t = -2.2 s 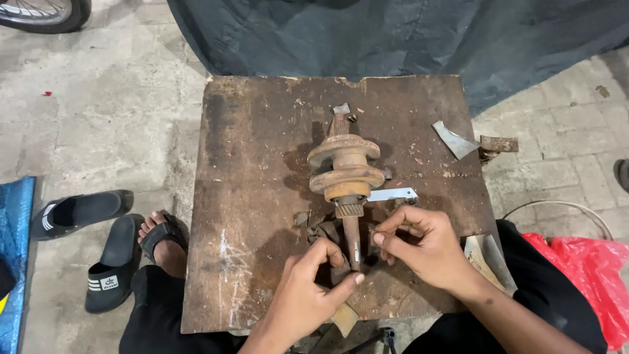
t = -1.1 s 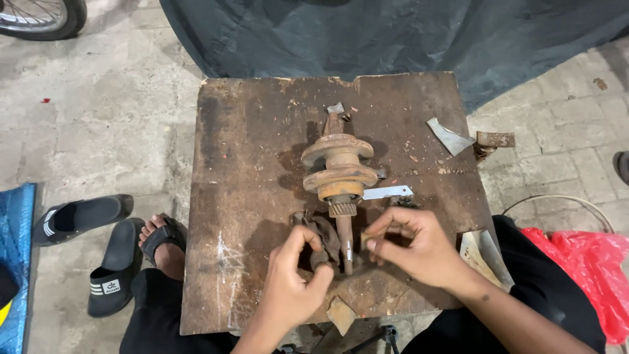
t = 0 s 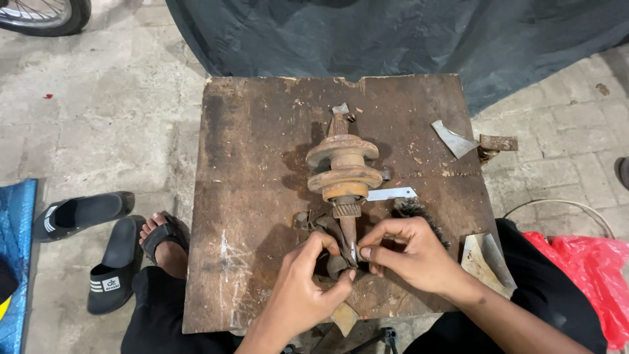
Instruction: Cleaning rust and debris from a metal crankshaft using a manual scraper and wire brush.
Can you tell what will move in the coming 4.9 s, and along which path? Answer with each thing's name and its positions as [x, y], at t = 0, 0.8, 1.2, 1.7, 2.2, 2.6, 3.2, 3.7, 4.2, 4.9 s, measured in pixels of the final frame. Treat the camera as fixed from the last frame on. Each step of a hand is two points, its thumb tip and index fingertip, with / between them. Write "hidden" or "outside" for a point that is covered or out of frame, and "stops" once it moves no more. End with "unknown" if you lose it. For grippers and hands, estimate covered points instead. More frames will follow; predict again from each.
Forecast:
dirty brown rag: [332, 244] [332, 245] [334, 245] [334, 246] [334, 245] [333, 242] [332, 245] [327, 228] [325, 245] [323, 233]
small folded sandpaper scrap: [359, 252] [361, 244] [360, 251] [361, 248] [361, 248] [358, 260] [361, 251] [377, 222] [370, 232] [360, 245]
left hand: [348, 277]/[337, 258] [348, 277]/[337, 258] [351, 277]/[339, 258] [350, 278]/[337, 259] [350, 278]/[338, 257] [348, 277]/[335, 255] [349, 278]/[337, 252] [354, 282]/[368, 249] [336, 280]/[341, 276] [354, 281]/[345, 263]
right hand: [367, 257]/[361, 253] [369, 250]/[362, 243] [364, 264]/[368, 262] [366, 258]/[370, 257] [367, 257]/[369, 258] [365, 268]/[367, 268] [369, 253]/[367, 254] [383, 231]/[384, 226] [376, 240]/[379, 231] [369, 255]/[372, 250]

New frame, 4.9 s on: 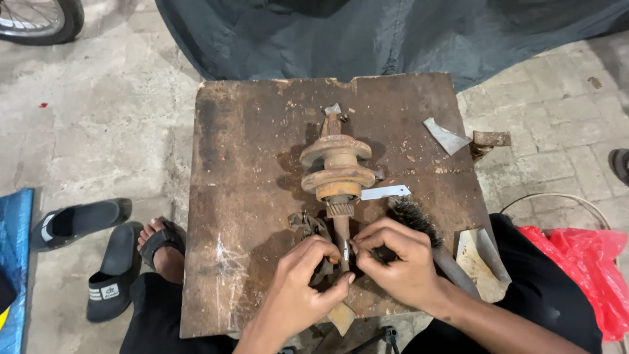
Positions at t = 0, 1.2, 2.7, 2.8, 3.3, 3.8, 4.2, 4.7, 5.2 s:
dirty brown rag: [316, 234] [314, 234] [328, 249] [329, 246] [329, 246] [314, 231] stops
small folded sandpaper scrap: [353, 245] [352, 245] [358, 275] [363, 265] [358, 254] [353, 244] [350, 246] [352, 248] [355, 242]
left hand: [348, 281]/[338, 264] [346, 281]/[337, 264] [338, 263]/[330, 263] [337, 264]/[324, 261] [336, 266]/[327, 263] [333, 257]/[326, 251] [337, 259]/[331, 255] [338, 259]/[332, 255] [342, 261]/[335, 256]
right hand: [363, 255]/[365, 249] [363, 259]/[366, 251] [361, 275]/[361, 275] [370, 265]/[368, 264] [356, 305]/[357, 303] [363, 255]/[360, 248] [364, 257]/[360, 251] [366, 257]/[363, 254] [369, 253]/[365, 247]

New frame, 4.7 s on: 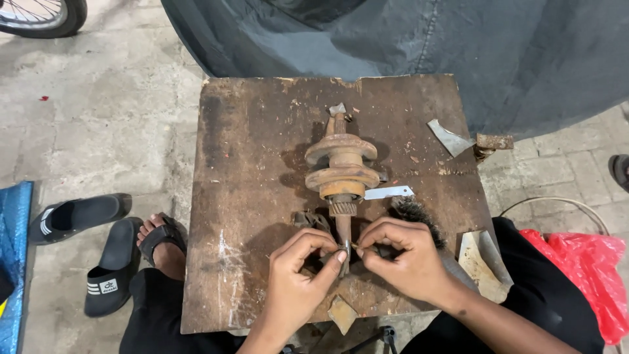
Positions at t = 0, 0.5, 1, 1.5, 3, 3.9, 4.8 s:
dirty brown rag: [316, 226] [317, 226] [327, 255] [330, 251] [317, 254] stops
small folded sandpaper scrap: [355, 248] [358, 242] [359, 237] [369, 227] [349, 244] [349, 244] [355, 240]
left hand: [341, 258]/[335, 254] [344, 260]/[338, 255] [352, 245]/[352, 243] [342, 262]/[341, 251] [335, 270]/[330, 253] stops
right hand: [368, 257]/[365, 254] [371, 253]/[368, 246] [369, 246]/[365, 240] [379, 237]/[377, 232] [360, 254]/[357, 247] [359, 253]/[356, 246] [365, 248]/[363, 241]

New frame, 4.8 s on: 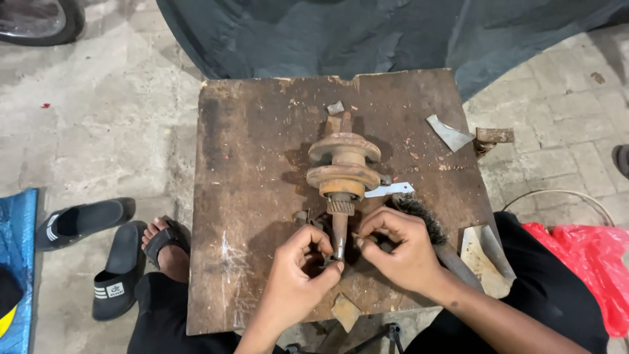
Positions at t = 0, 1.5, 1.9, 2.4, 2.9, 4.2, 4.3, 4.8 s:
dirty brown rag: [316, 256] [315, 252] [315, 252] [315, 253] [315, 254] [339, 229] [338, 229] [316, 238]
small folded sandpaper scrap: [355, 238] [348, 252] [348, 250] [349, 249] [350, 248] [363, 242] [363, 241] [355, 247]
left hand: [336, 269]/[329, 256] [324, 269]/[324, 256] [324, 270]/[326, 256] [326, 269]/[325, 257] [326, 270]/[326, 258] [352, 261]/[362, 252] [349, 263]/[362, 255] [318, 252]/[310, 235]
right hand: [365, 246]/[363, 239] [355, 245]/[354, 244] [355, 247]/[352, 245] [355, 246]/[354, 244] [355, 246]/[357, 243] [366, 233]/[365, 233] [367, 234]/[368, 234] [362, 244]/[360, 236]

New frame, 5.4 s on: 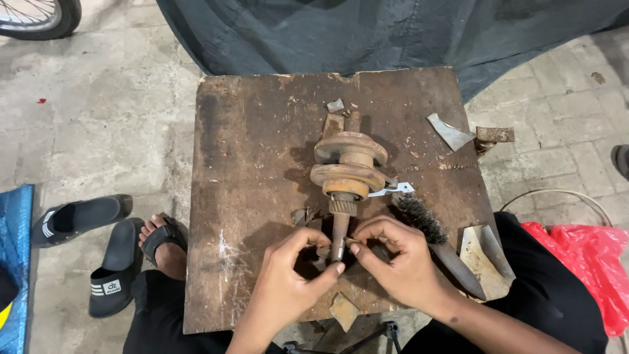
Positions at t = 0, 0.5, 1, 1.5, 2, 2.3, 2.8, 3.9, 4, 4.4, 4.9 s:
rusty metal crankshaft: [348, 174] [349, 174] [350, 174] [351, 176] [358, 179] stops
dirty brown rag: [316, 256] [317, 257] [315, 257] [317, 257] [319, 258] [317, 245] [339, 249] [344, 277] [344, 279] [329, 277] [371, 259]
small folded sandpaper scrap: [350, 242] [350, 248] [352, 242] [351, 247] [352, 247] [359, 243] [378, 236] [376, 205] [374, 199] [378, 201] hidden
left hand: [336, 272]/[327, 251] [335, 270]/[327, 250] [335, 269]/[326, 250] [335, 270]/[328, 251] [337, 270]/[328, 255] [332, 265]/[328, 255] [346, 258]/[349, 246] [344, 276]/[332, 274] [346, 274]/[335, 273] [324, 280]/[324, 272] [350, 254]/[341, 261]
right hand: [356, 251]/[357, 244] [358, 256]/[358, 252] [360, 251]/[362, 247] [361, 257]/[357, 252] [359, 258]/[365, 256] [365, 252]/[372, 250] [383, 242]/[390, 240] [382, 209]/[383, 204] [379, 205]/[383, 199] [385, 208]/[391, 200] [403, 163]/[416, 164]

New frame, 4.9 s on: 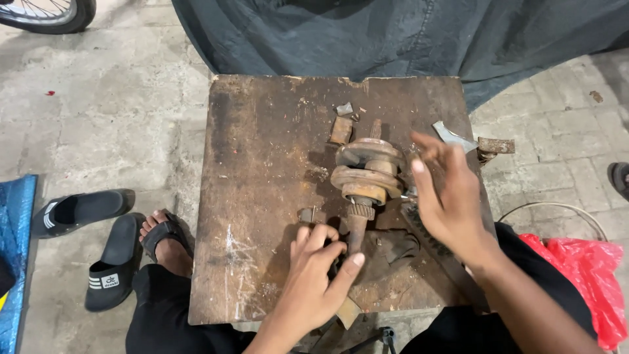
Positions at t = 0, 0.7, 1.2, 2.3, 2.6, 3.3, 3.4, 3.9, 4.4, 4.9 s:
rusty metal crankshaft: [366, 181] [343, 175] [344, 177] [353, 175] [353, 174] [352, 173] [352, 173] [355, 174] stops
dirty brown rag: [388, 248] [388, 248] [388, 248] [388, 248] [351, 260] [350, 264] [350, 264] [378, 291] [384, 291] [367, 280]
small folded sandpaper scrap: hidden hidden hidden hidden [373, 246] [379, 245] [379, 244] [384, 229] hidden hidden
left hand: [358, 253]/[348, 260] [373, 265]/[352, 270] [378, 261]/[359, 265] [371, 263]/[356, 252] [374, 277]/[353, 247] [366, 269]/[356, 251] [366, 268]/[359, 252] [371, 268]/[347, 255] [378, 266]/[361, 251] [336, 215]/[306, 170]
right hand: [413, 166]/[427, 166] [351, 131]/[355, 121] [361, 137]/[366, 127] [385, 229]/[391, 226] [383, 254]/[381, 243] [383, 256]/[379, 244] [382, 256]/[381, 244] [387, 235]/[383, 222] [401, 217]/[389, 202] [408, 198]/[403, 201]

